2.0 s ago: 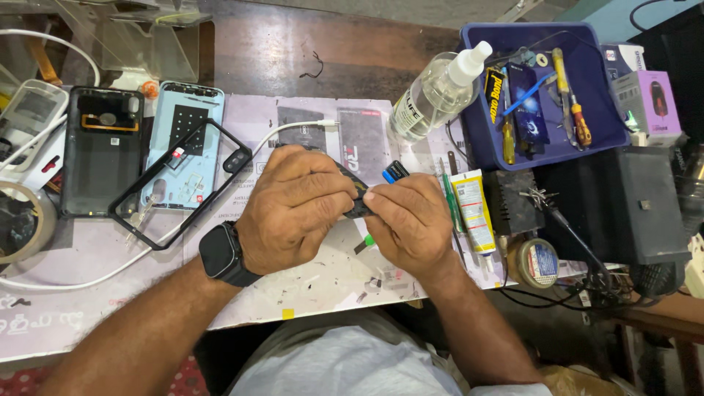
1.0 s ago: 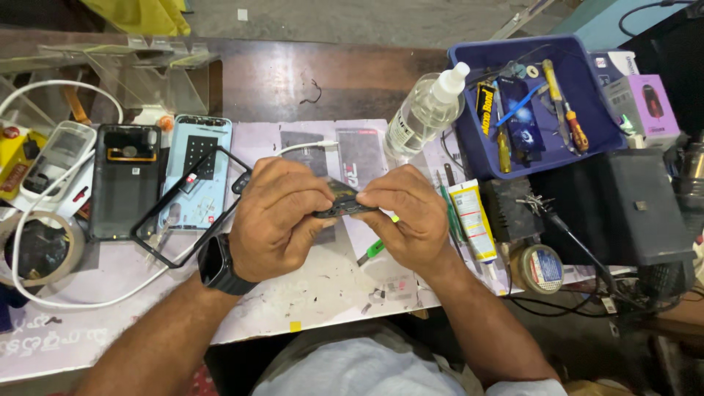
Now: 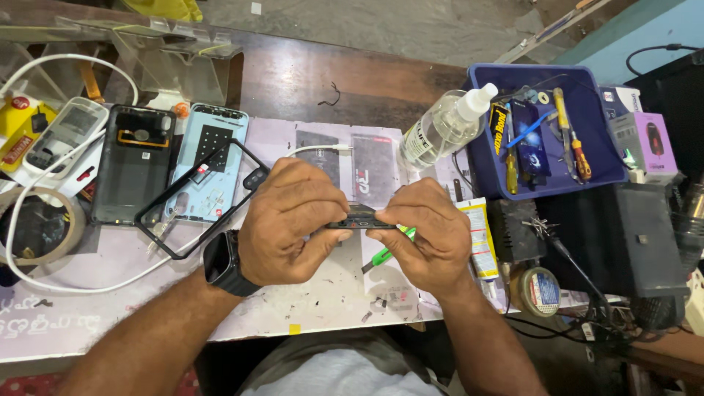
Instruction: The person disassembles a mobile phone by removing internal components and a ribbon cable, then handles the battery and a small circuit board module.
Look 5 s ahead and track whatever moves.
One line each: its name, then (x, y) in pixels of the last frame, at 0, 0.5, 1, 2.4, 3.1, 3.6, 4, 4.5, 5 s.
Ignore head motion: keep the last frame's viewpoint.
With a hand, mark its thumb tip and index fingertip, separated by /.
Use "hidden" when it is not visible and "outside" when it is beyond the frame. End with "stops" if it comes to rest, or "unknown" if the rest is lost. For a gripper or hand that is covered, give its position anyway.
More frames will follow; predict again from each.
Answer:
opened smartphone with exposed battery: (359, 217) (356, 216) (355, 219) (353, 224) (360, 186) (343, 177) (333, 178) (330, 171) (324, 160)
small black plastic speaker cover: hidden hidden hidden hidden (369, 218) (355, 227) (362, 222) (362, 220) (374, 210)
left hand: (346, 235)/(339, 217) (351, 237)/(339, 219) (350, 238)/(335, 219) (351, 244)/(331, 228) (331, 196)/(314, 166) (348, 222)/(363, 175) (348, 215)/(359, 182) (350, 215)/(358, 175) (348, 211)/(359, 185)
right hand: (366, 232)/(382, 215) (359, 235)/(376, 216) (361, 235)/(377, 218) (356, 240)/(372, 223) (388, 217)/(390, 215) (371, 224)/(367, 227) (370, 226)/(377, 216) (378, 235)/(381, 206) (372, 221)/(404, 186)

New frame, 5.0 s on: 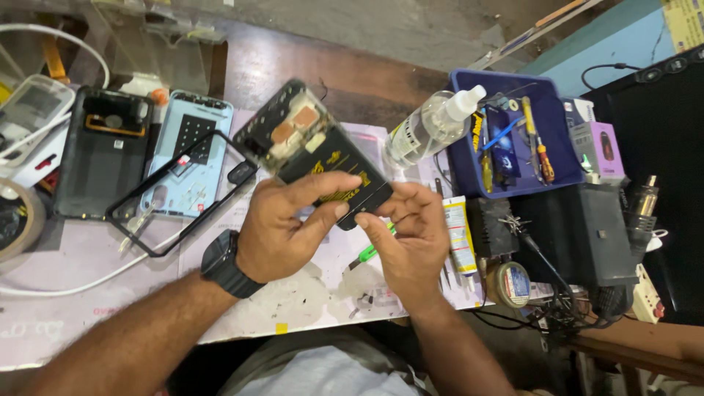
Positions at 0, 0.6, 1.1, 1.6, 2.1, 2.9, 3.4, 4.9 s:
opened smartphone with exposed battery: (316, 154) (314, 158) (311, 155) (311, 167) (310, 177) (320, 189) (323, 186) (317, 181)
small black plastic speaker cover: (366, 207) (363, 198) (357, 194) (337, 213) (323, 222) (333, 238) (327, 240) (352, 236)
left hand: (341, 206)/(354, 181) (340, 200)/(351, 182) (334, 192)/(347, 176) (319, 192)/(332, 170) (320, 197)/(334, 181) (314, 201)/(343, 195) (317, 205)/(341, 194) (319, 205)/(334, 194)
right hand: (362, 218)/(395, 183) (356, 213)/(382, 185) (351, 204)/(373, 183) (362, 219)/(367, 201) (341, 231)/(337, 213) (334, 256)/(329, 233) (329, 250)/(329, 236) (350, 243)/(348, 234)

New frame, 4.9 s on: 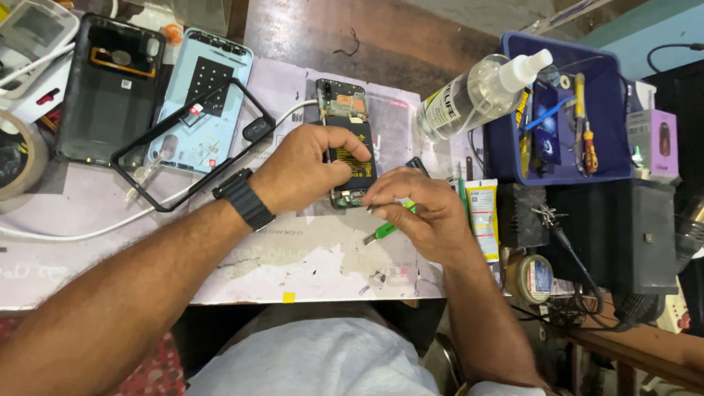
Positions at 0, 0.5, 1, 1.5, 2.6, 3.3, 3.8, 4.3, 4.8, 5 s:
opened smartphone with exposed battery: (347, 143) (335, 118) (341, 108) (348, 105) (366, 157) (374, 135) (374, 128) (357, 132) (359, 150) (361, 151)
small black plastic speaker cover: (383, 206) (355, 243) (350, 218) stops
left hand: (346, 170)/(362, 159) (335, 147)/(355, 131) (339, 145)/(361, 126) (354, 179)/(373, 112) (347, 141)/(377, 141) (358, 206)/(384, 149) (359, 204)/(386, 143) (352, 164)/(369, 120) (350, 154)/(364, 135) (348, 143)/(363, 136)
right hand: (376, 213)/(376, 203) (361, 244)/(357, 241) (369, 181)/(387, 134) (368, 176)/(380, 130) (375, 183)/(383, 169) (383, 205)/(390, 199) (387, 216)/(418, 158) (373, 203)/(396, 169) (369, 177)/(373, 164) (368, 177)/(373, 165)

